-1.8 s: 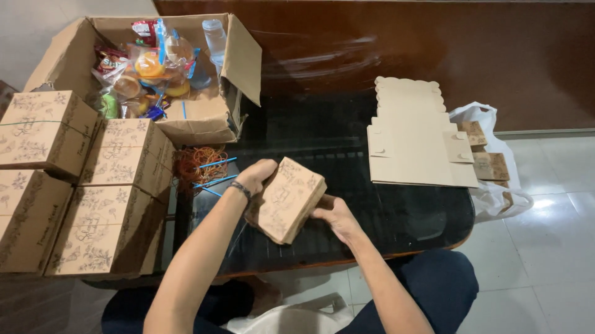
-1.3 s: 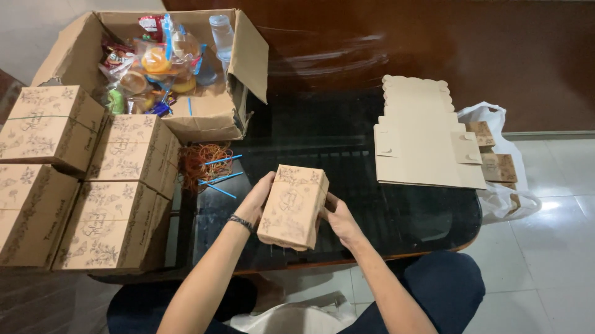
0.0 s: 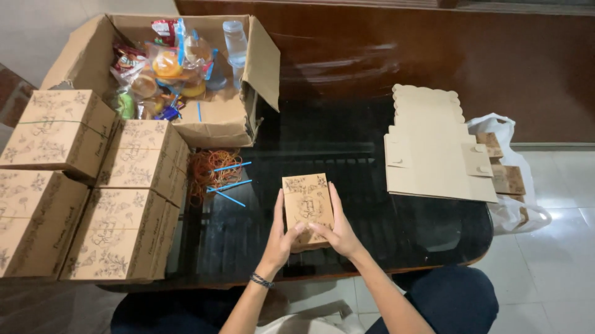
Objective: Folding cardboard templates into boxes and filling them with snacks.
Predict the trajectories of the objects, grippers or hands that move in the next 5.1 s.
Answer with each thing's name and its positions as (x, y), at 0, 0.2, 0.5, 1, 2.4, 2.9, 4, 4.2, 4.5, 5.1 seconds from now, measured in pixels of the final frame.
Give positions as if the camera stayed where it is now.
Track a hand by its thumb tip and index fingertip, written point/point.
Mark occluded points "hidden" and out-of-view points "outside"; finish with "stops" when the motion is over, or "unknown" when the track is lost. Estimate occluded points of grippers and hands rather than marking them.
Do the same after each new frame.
floral printed cardboard snack box: (308, 210) (308, 209) (309, 209) (308, 214) (295, 231) (214, 186) (111, 137) stops
left hand: (307, 224)/(284, 187) (295, 221)/(281, 194) (290, 218)/(286, 205) (292, 229)/(282, 204) (296, 248)/(280, 252) (214, 215)/(190, 208) (108, 161)/(98, 164) (116, 176)/(68, 194) (272, 229)/(265, 213) (270, 224)/(266, 211)
right hand: (306, 226)/(328, 183) (320, 220)/(330, 188) (322, 221)/(328, 200) (325, 225)/(329, 210) (307, 241)/(318, 220) (350, 213)/(348, 205) (325, 223)/(329, 211) (329, 221)/(335, 206) (388, 183)/(403, 174) (401, 155)/(400, 159)

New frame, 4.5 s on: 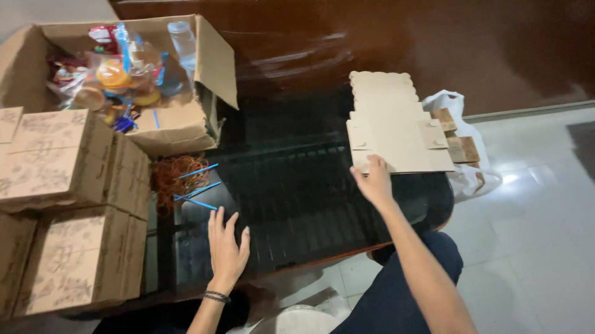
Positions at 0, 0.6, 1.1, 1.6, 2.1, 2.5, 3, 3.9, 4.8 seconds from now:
scalloped cardboard box template: (393, 124) (390, 122) (398, 113) (374, 98) (280, 185) (283, 186) (276, 181) stops
left hand: (245, 229)/(237, 214) (243, 225)/(237, 212) (243, 227)/(237, 214) (243, 226)/(237, 213) (244, 236)/(239, 225) (256, 248)/(246, 234) (238, 231)/(243, 224) (273, 242)/(257, 219) (265, 243)/(259, 221)
right hand: (354, 168)/(367, 157) (362, 140)/(362, 144) (419, 111)/(417, 109) (370, 116)/(370, 120) (244, 210)/(244, 206) (340, 234)/(356, 227) (340, 251)/(341, 244) (303, 233)/(313, 211) (302, 248)/(306, 214)

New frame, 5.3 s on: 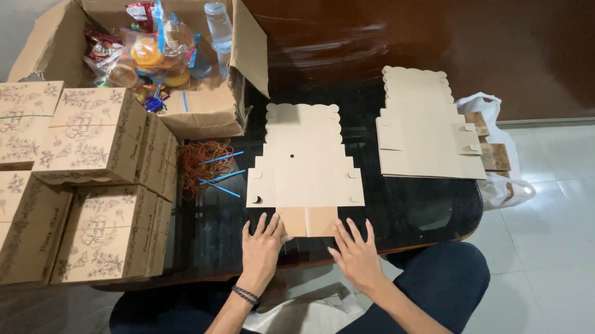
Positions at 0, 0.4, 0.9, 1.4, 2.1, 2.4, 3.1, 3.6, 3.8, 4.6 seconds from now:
left hand: (290, 236)/(279, 219) (283, 237)/(282, 232) (283, 237)/(239, 204) (284, 239)/(234, 198) (289, 233)/(235, 188) (272, 216)/(226, 194) (289, 218)/(274, 197) (286, 207)/(280, 186) (285, 206)/(284, 187) (287, 228)/(281, 185)
right hand: (329, 249)/(333, 227) (329, 238)/(333, 230) (332, 228)/(370, 198) (329, 230)/(356, 192) (327, 230)/(340, 183) (327, 231)/(337, 181) (326, 232)/(332, 180) (326, 233)/(325, 183) (326, 233)/(323, 184) (327, 236)/(317, 177)

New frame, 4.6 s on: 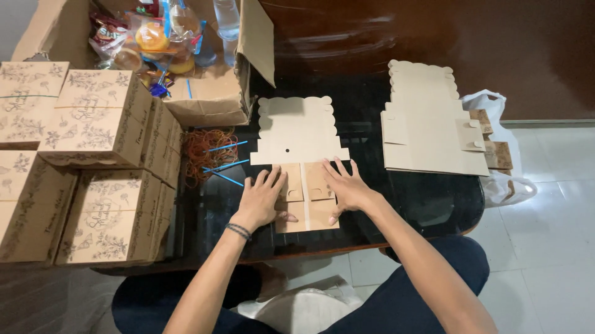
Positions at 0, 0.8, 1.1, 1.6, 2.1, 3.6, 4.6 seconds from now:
scalloped cardboard box template: (299, 164) (302, 173) (302, 180) (303, 180) (301, 180) (302, 180) (303, 193)
left hand: (290, 219)/(285, 176) (293, 230)/(282, 212) (286, 217)/(280, 218) (287, 218)/(249, 177) (283, 210)/(250, 160) (285, 200)/(278, 165) (277, 187)/(259, 164)
right hand: (330, 227)/(321, 169) (329, 236)/(327, 207) (329, 212)/(329, 210) (327, 212)/(358, 168) (325, 212)/(347, 165) (325, 215)/(321, 164) (321, 182)/(344, 156)

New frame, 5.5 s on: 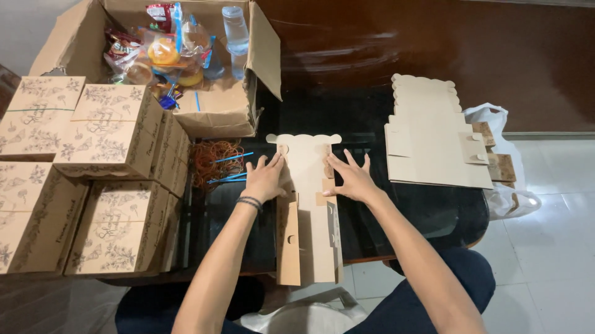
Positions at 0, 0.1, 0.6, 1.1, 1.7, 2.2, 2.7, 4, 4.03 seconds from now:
scalloped cardboard box template: (308, 203) (308, 203) (308, 200) (306, 202) (309, 198) (308, 187) stops
left hand: (285, 196)/(282, 158) (283, 193)/(283, 153) (280, 187)/(284, 156) (247, 248)/(254, 220) (295, 276)/(304, 254) (295, 274)/(295, 236) (288, 256)/(288, 229) (289, 207)/(276, 202) (288, 207)/(276, 202)
right hand: (322, 196)/(328, 161) (322, 197)/(327, 156) (321, 188)/(322, 154) (359, 210)/(366, 190) (326, 270)/(321, 250) (336, 274)/(326, 226) (333, 260)/(328, 226) (331, 209)/(345, 195) (332, 209)/(345, 195)

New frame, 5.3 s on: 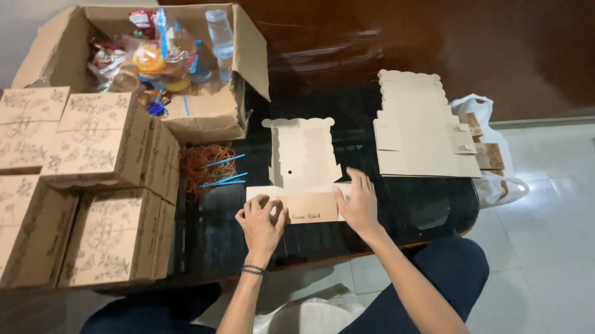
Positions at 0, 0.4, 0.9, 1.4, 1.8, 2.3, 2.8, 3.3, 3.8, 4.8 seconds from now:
scalloped cardboard box template: (303, 182) (303, 181) (302, 180) (304, 183) (303, 206) (303, 214) (301, 210) (301, 207) (301, 213) (301, 190)
left hand: (283, 211)/(279, 206) (291, 216)/(278, 201) (293, 217)/(271, 175) (298, 216)/(300, 206) (302, 216)/(297, 208) (302, 217)/(297, 209) (268, 237)/(263, 226) (265, 247)/(259, 235) (300, 231)/(291, 218) (310, 233)/(300, 218)
right hand: (335, 189)/(346, 170) (324, 159)/(331, 148) (323, 158)/(332, 142) (340, 173)/(339, 148) (333, 203)/(318, 199) (337, 221)/(323, 202) (293, 198)/(300, 174) (251, 195)/(259, 177) (320, 193)/(321, 167) (325, 153)/(311, 152)

